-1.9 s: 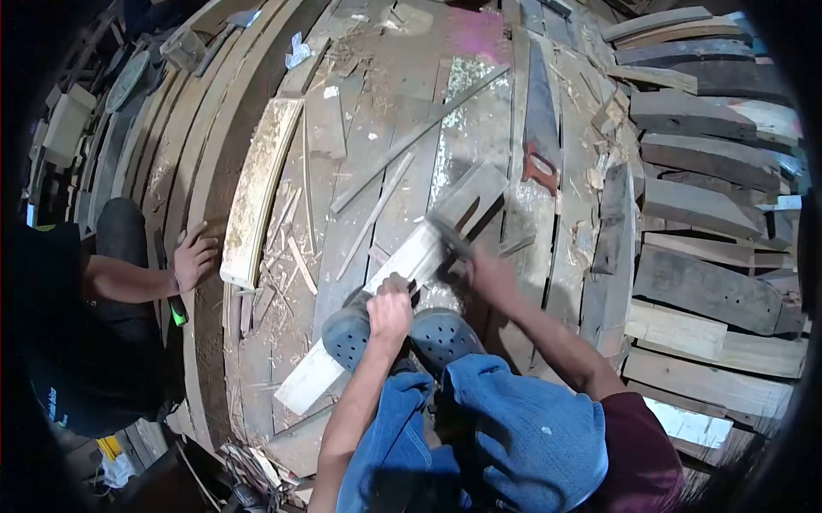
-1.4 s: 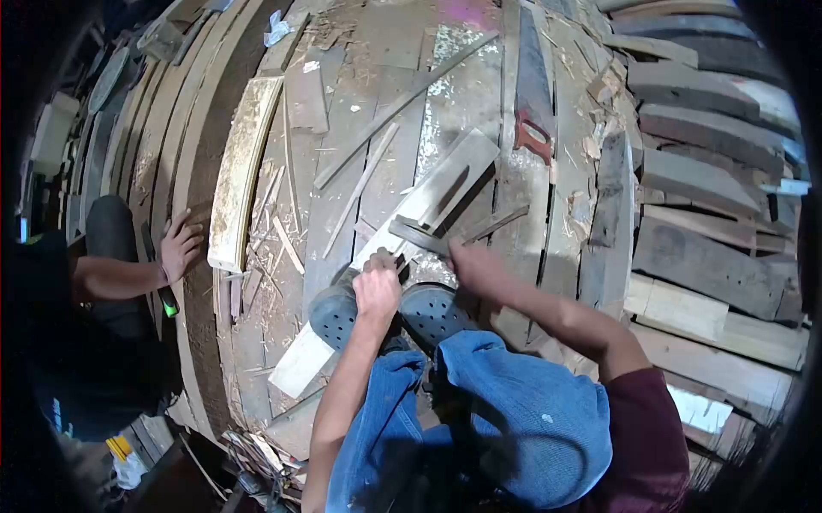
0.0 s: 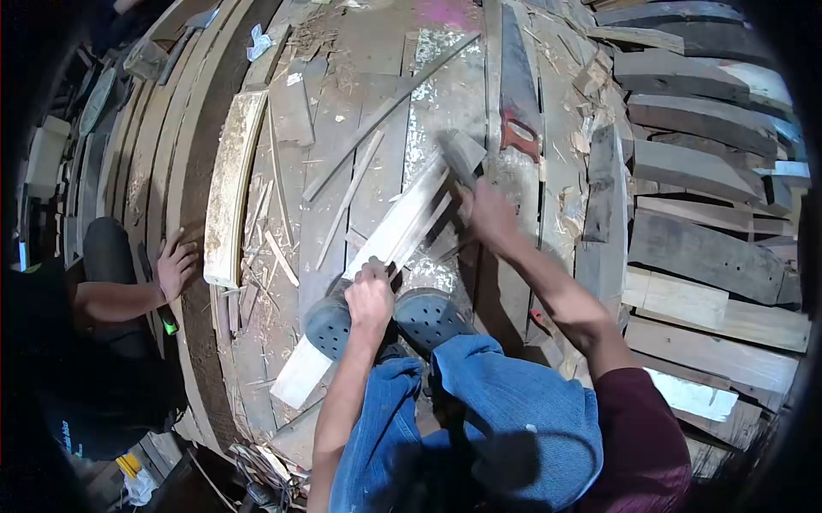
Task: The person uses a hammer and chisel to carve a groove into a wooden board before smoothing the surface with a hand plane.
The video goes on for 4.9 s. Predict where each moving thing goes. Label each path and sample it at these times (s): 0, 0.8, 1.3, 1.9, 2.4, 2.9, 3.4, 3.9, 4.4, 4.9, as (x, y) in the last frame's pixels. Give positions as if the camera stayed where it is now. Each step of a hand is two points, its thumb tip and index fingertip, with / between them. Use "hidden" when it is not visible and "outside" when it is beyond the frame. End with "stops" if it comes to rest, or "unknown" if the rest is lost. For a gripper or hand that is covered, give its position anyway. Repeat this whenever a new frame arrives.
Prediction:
long pale wooden board: (385, 248) (380, 249) (370, 262) (365, 263) (371, 258) (370, 261) (372, 256) stops
flat metal rasp: (459, 167) (409, 249) (399, 243) (404, 246) (410, 236) (408, 242) (400, 253) (394, 266) (448, 176) (440, 185)
left hand: (382, 278)/(375, 263) (381, 276)/(373, 261) (374, 292)/(368, 294) (375, 286)/(371, 280) (380, 275)/(367, 271) stops
right hand: (460, 204)/(476, 197) (418, 279)/(426, 265) (413, 267)/(431, 264) (418, 270)/(437, 268) (423, 261)/(442, 258) (420, 270)/(436, 263) (425, 270)/(442, 259) (412, 286)/(425, 270) (458, 203)/(474, 199) (446, 216)/(463, 212)

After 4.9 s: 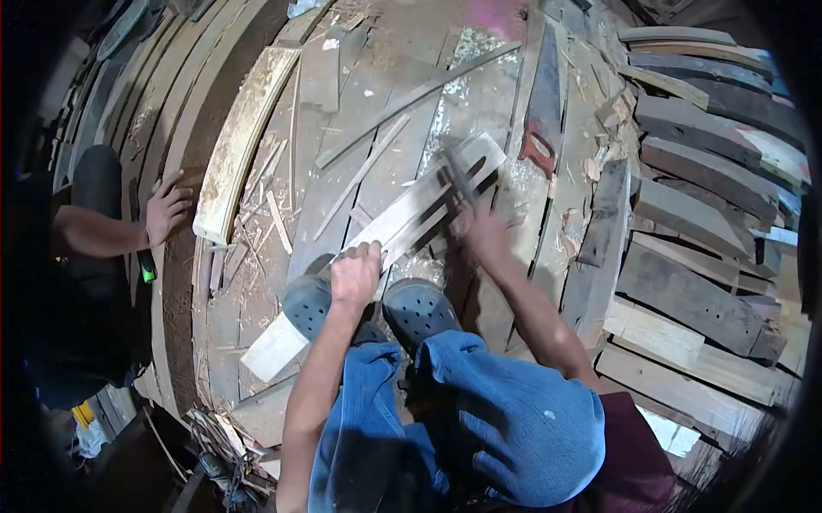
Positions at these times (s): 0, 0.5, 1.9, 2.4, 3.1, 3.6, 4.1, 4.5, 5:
flat metal rasp: (460, 180) (422, 227) (469, 175) (438, 214) (418, 234) (444, 200) (464, 177) (450, 196) (432, 211)
right hand: (461, 210)/(476, 210) (445, 248)/(463, 242) (474, 207)/(486, 208) (458, 239)/(468, 234) (438, 254)/(451, 247) (457, 228)/(471, 221) (473, 212)/(482, 213) (460, 225)/(473, 226) (454, 239)/(464, 229)

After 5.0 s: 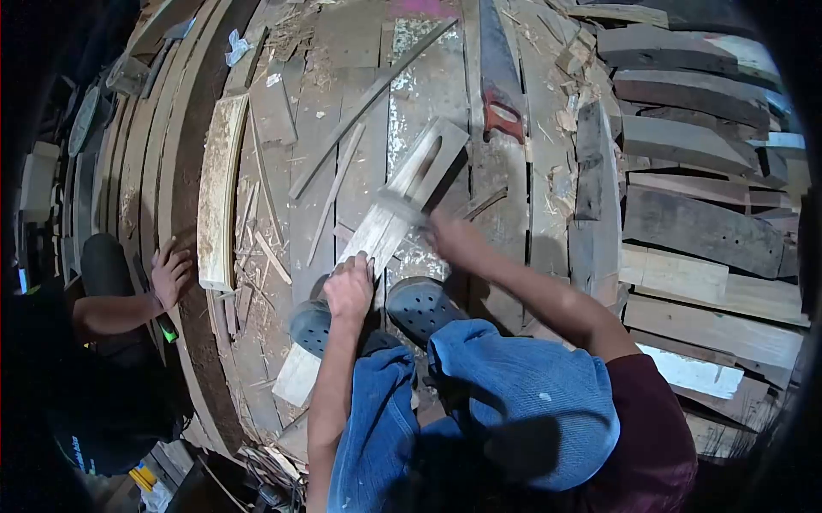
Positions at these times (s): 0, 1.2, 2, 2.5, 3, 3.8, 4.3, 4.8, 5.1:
flat metal rasp: (405, 210) (391, 229) (375, 249) (391, 231) (398, 213) (376, 244) (372, 255) (395, 219) (406, 200)
right hand: (433, 231)/(441, 219) (411, 255)/(425, 245) (407, 272)/(417, 260) (422, 250)/(430, 238) (419, 236)/(432, 226) (406, 261)/(419, 249) (406, 279)/(415, 262) (418, 238)/(431, 228) (419, 229)/(436, 221)

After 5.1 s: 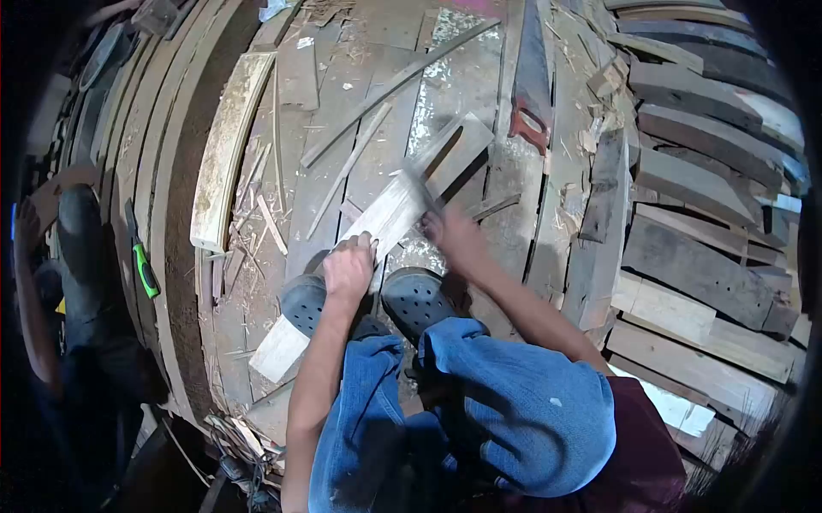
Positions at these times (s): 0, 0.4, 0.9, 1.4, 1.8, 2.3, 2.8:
long pale wooden board: (372, 230) (373, 228) (375, 227) (375, 229) (379, 238) (368, 272) (359, 276)
flat metal rasp: (423, 189) (439, 169) (428, 184) (555, 124) (552, 194) (575, 91) (520, 99)
left hand: (374, 246)/(364, 240) (373, 246)/(363, 244) (374, 243)/(364, 240) (373, 246)/(364, 242) (370, 251)/(363, 243) (349, 281)/(338, 279) (342, 300)/(337, 280)
right hand: (431, 219)/(449, 215) (449, 198)/(466, 196) (439, 214)/(455, 206) (555, 144)/(560, 150) (537, 225)/(539, 225) (517, 133)/(516, 144) (424, 172)/(442, 186)

